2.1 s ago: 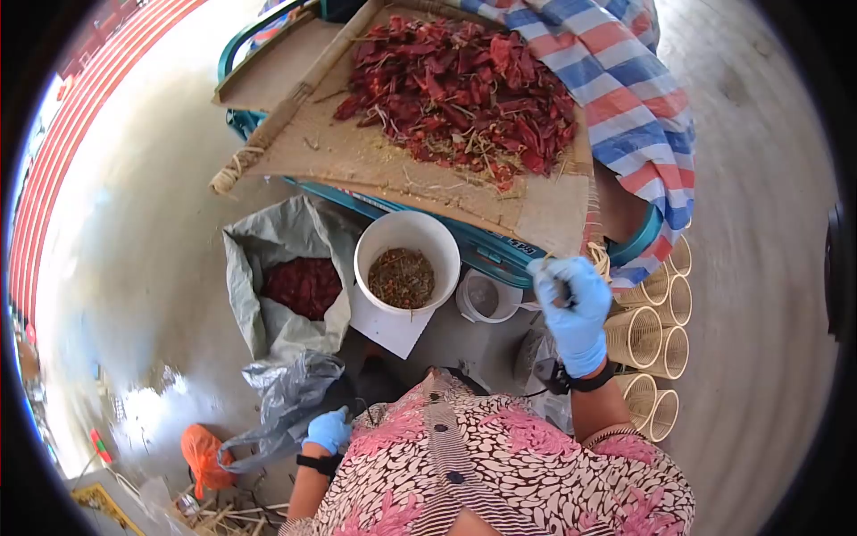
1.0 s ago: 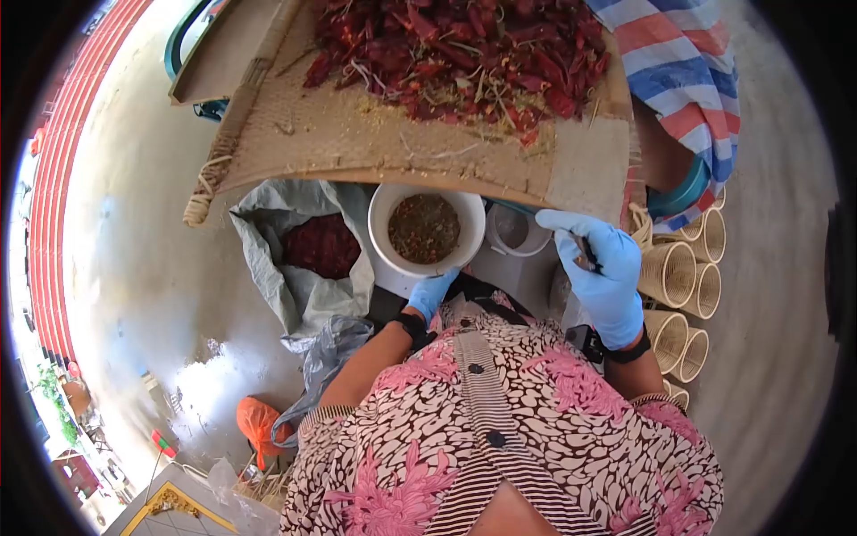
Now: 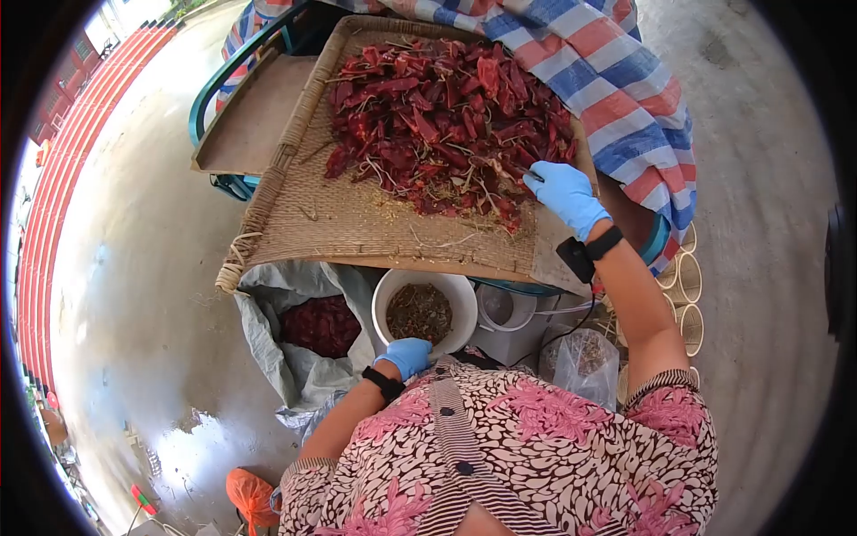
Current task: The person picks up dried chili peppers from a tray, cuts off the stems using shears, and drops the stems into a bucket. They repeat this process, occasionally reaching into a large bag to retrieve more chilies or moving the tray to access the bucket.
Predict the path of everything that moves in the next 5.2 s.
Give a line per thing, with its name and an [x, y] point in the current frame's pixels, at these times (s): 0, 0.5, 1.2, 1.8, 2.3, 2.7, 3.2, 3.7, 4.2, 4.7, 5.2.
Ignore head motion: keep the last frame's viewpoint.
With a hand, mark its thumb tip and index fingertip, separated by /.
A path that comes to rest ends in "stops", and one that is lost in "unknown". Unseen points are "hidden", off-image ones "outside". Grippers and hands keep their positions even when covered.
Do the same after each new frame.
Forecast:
small metal shears: [533, 176] [510, 217] [427, 322] [476, 173] [466, 241] [455, 307] [519, 291] [487, 325] [470, 335] [476, 366] [462, 340]
dried red chili pepper: hidden [456, 217] [366, 267] [306, 315] hidden hidden hidden hidden hidden hidden hidden
dried red chili pepper: hidden hidden hidden hidden hidden [412, 246] [438, 291] [437, 333] [421, 340] [421, 341] [418, 326]
left hand: [425, 358]/[426, 353] [442, 218]/[456, 202] [340, 261]/[363, 245] [294, 324]/[305, 316] [321, 322]/[331, 309] [390, 310]/[358, 249] [426, 303]/[430, 286] [432, 336]/[442, 321] [422, 340]/[426, 324] [422, 349]/[426, 331] [424, 333]/[423, 318]
right hand: [527, 179]/[535, 175] [490, 218]/[484, 240] [430, 316]/[429, 323] [458, 173]/[471, 171] [474, 141]/[485, 140] [437, 236]/[448, 262] [496, 282]/[487, 300] [454, 345]/[468, 344] [444, 346]/[431, 331] [440, 313]/[430, 326] [430, 300]/[422, 305]

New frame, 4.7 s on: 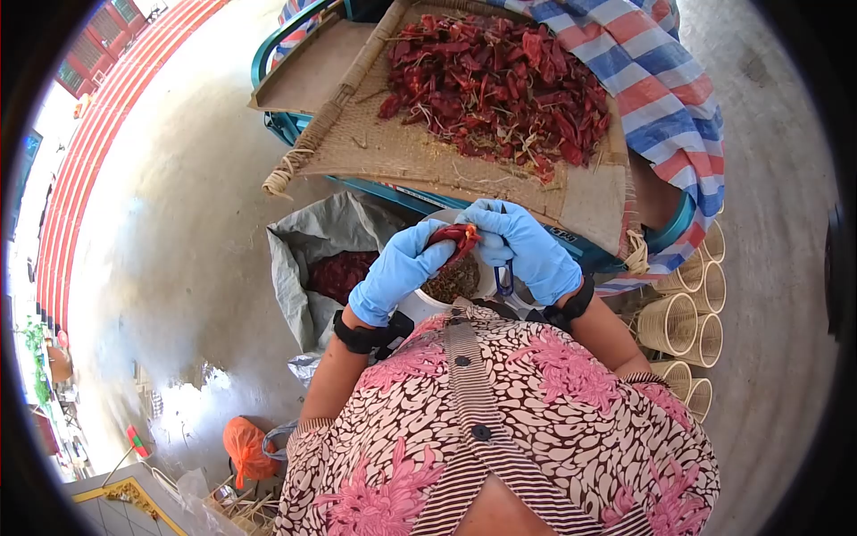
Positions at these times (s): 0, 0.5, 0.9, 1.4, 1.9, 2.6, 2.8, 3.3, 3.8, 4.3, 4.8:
small metal shears: [503, 268] [492, 248] [477, 237] [457, 222] hidden hidden hidden hidden hidden [501, 185] [465, 207]
dried red chili pepper: [454, 239] [453, 230] [437, 246] [380, 226] hidden hidden hidden hidden hidden hidden hidden
dried red chili pepper: hidden hidden [569, 151] [569, 151] [569, 151] [569, 151] [569, 151] [576, 150] [505, 171] [472, 191] [435, 193]
left hand: [454, 247]/[459, 234] [458, 238]/[458, 225] [440, 245]/[447, 237] [384, 227]/[381, 226] [417, 257]/[412, 223] [339, 272]/[335, 253] [345, 268]/[341, 240] [402, 263]/[411, 248] [486, 193]/[503, 125] [465, 208]/[472, 191] [437, 204]/[451, 200]
right hand: [475, 209]/[464, 223] [467, 204]/[459, 211] [446, 221]/[446, 232] [425, 216]/[437, 227] [424, 211]/[433, 230] [473, 263]/[475, 258] [517, 167]/[510, 175] [586, 163]/[595, 163] [519, 176]/[525, 185] [471, 189]/[479, 202] [461, 175]/[469, 198]

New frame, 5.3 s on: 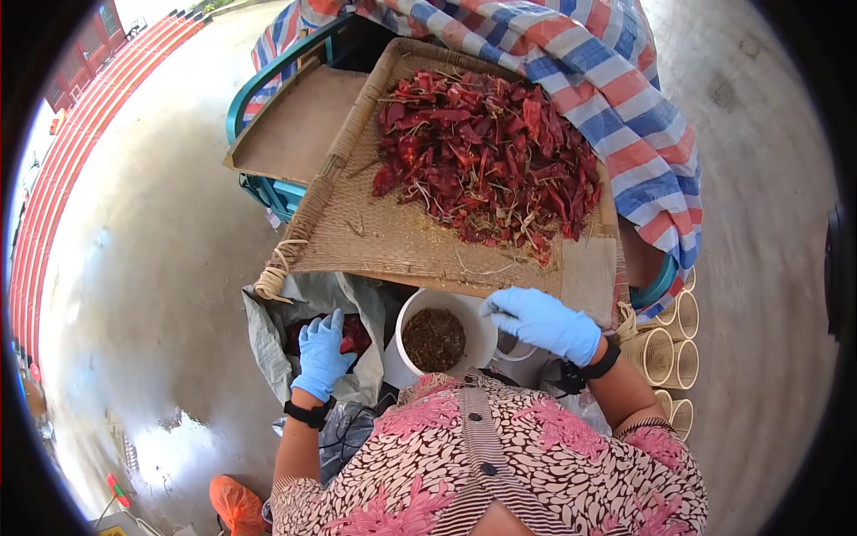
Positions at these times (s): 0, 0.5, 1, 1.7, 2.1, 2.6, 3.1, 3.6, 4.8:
small metal shears: hidden hidden hidden [552, 209] [515, 230] [484, 324] [494, 312] hidden [495, 337]
dried red chili pepper: hidden hidden hidden [478, 205] [480, 245] [428, 277] hidden hidden hidden
dried red chili pepper: hidden hidden hidden [495, 235] [495, 235] [495, 235] [495, 235] [497, 226] [480, 282]
left hand: [351, 351]/[339, 312] [404, 372]/[407, 353] [410, 356]/[414, 335] [476, 212]/[473, 198] [482, 256]/[485, 247] [428, 262]/[452, 273] [338, 328]/[338, 304] [444, 320]/[456, 297] [479, 293]/[486, 285]
right hand: [494, 318]/[487, 310] [473, 125]/[485, 116] [487, 183]/[491, 186] [527, 206]/[540, 200] [488, 223]/[486, 250] [499, 252]/[504, 297] [484, 321]/[487, 311] [501, 224]/[501, 208] [513, 268]/[513, 315]

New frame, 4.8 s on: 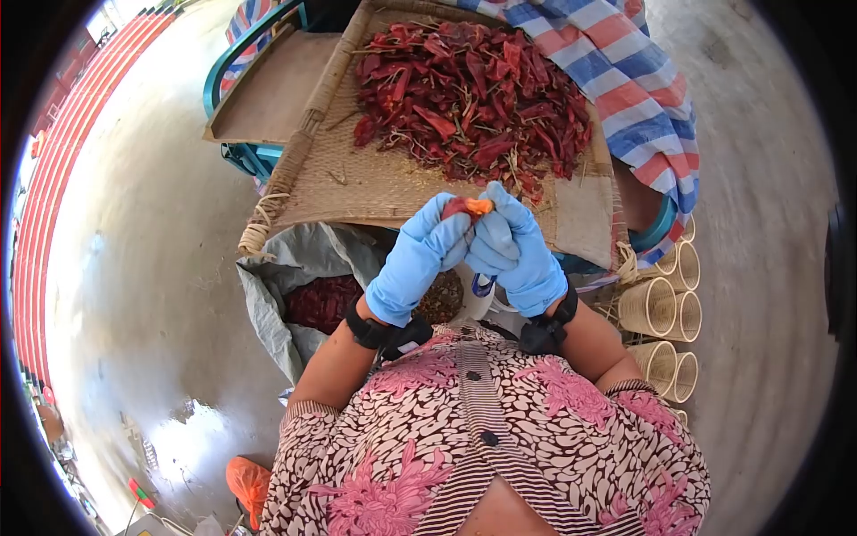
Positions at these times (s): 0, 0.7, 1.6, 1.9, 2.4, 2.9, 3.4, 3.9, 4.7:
small metal shears: [485, 268] [468, 268] [508, 178] [501, 209] [493, 242] [477, 266] [482, 227] [487, 180] [488, 253]
dried red chili pepper: [463, 208] [352, 278] hidden hidden hidden hidden hidden hidden hidden
dried red chili pepper: hidden hidden [469, 190] [471, 203] [456, 230] [363, 262] hidden hidden hidden
dried red chili pepper: hidden hidden hidden hidden hidden hidden hidden [455, 208] [455, 258]
left hand: [464, 222]/[472, 215] [350, 285]/[345, 278] [463, 201]/[460, 169] [467, 215]/[479, 197] [466, 240]/[469, 234] [366, 271]/[363, 260] [400, 295]/[406, 271] [462, 210]/[451, 168] [446, 243]/[464, 275]
right hand: [499, 193]/[503, 243] [459, 277]/[471, 264] [486, 186]/[482, 184] [480, 209]/[492, 211] [487, 205]/[496, 250] [467, 281]/[468, 263] [484, 157]/[480, 145] [465, 183]/[450, 187] [469, 217]/[473, 255]

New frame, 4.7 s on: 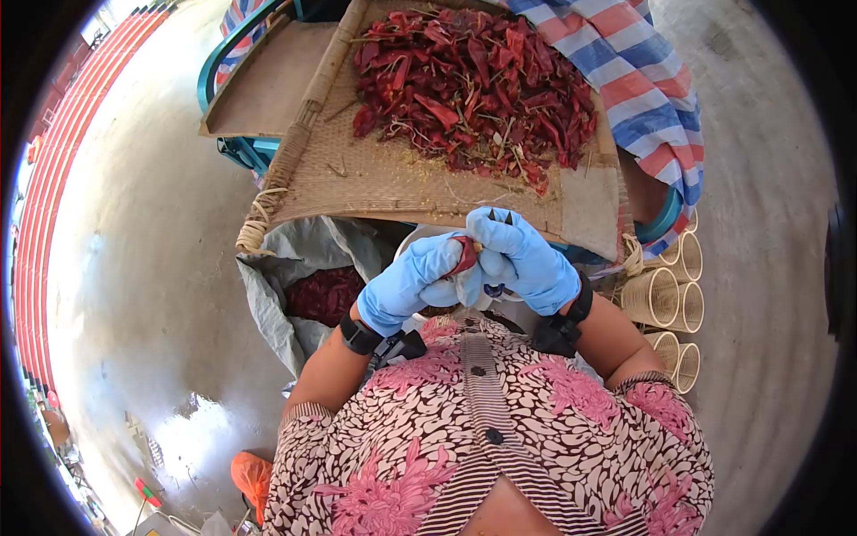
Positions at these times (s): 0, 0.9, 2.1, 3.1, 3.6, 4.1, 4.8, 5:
small metal shears: [498, 249] [469, 122] [537, 134] [504, 197] [483, 265] [526, 218] [540, 206] [528, 173]
long dried red chili pepper: [437, 111] [437, 111] [464, 131] [450, 224] [366, 263] hidden hidden hidden
left hand: [454, 240]/[473, 271] [392, 301]/[394, 272] [454, 149]/[465, 118] [466, 226]/[478, 239] [385, 271]/[377, 254] [380, 286]/[371, 259] [446, 292]/[447, 276] [453, 288]/[451, 255]
right hand: [478, 211]/[482, 251] [462, 131]/[467, 110] [509, 137]/[505, 145] [478, 188]/[491, 227] [476, 279]/[476, 265] [509, 223]/[506, 230] [527, 215]/[527, 205] [494, 137]/[483, 119]

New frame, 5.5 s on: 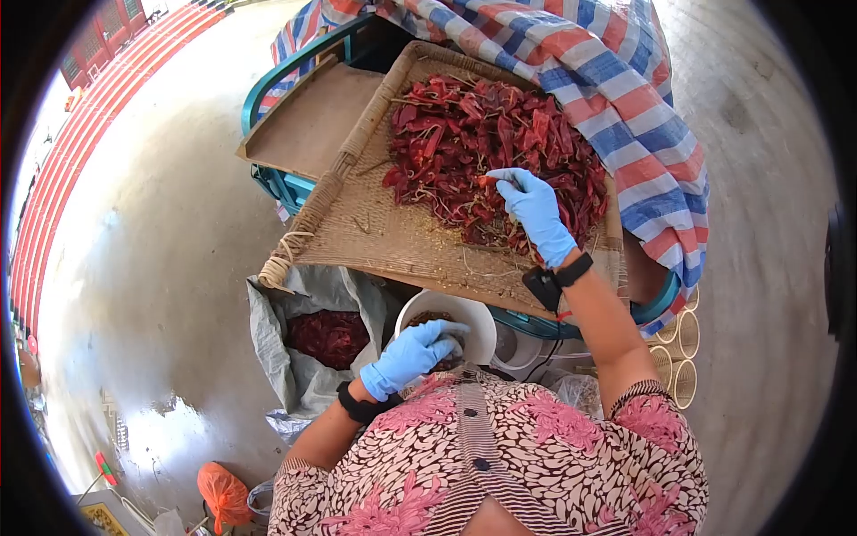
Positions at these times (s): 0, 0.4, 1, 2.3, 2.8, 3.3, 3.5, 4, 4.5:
small metal shears: [518, 185] [506, 257] [487, 286] [487, 295] [477, 311] [519, 282] [502, 308] [470, 342] [485, 348]
dried red-orange chili pepper: [487, 182] [472, 247] [428, 267] [453, 286] [450, 314] [465, 332] [455, 317] hidden hidden
left hand: [452, 343]/[465, 327] [473, 269]/[470, 218] [426, 274]/[431, 253] [445, 296]/[455, 279] [441, 317]/[450, 303] [449, 326]/[460, 322] [444, 315]/[454, 308] [387, 343]/[384, 309] [449, 348]/[456, 335]
right hand: [499, 185]/[494, 176] [486, 249]/[474, 244] [468, 304]/[466, 259] [468, 309]/[468, 292] [473, 327]/[476, 298] [519, 286]/[502, 294] [490, 321]/[488, 308] [466, 353]/[472, 333] [483, 359]/[492, 340]

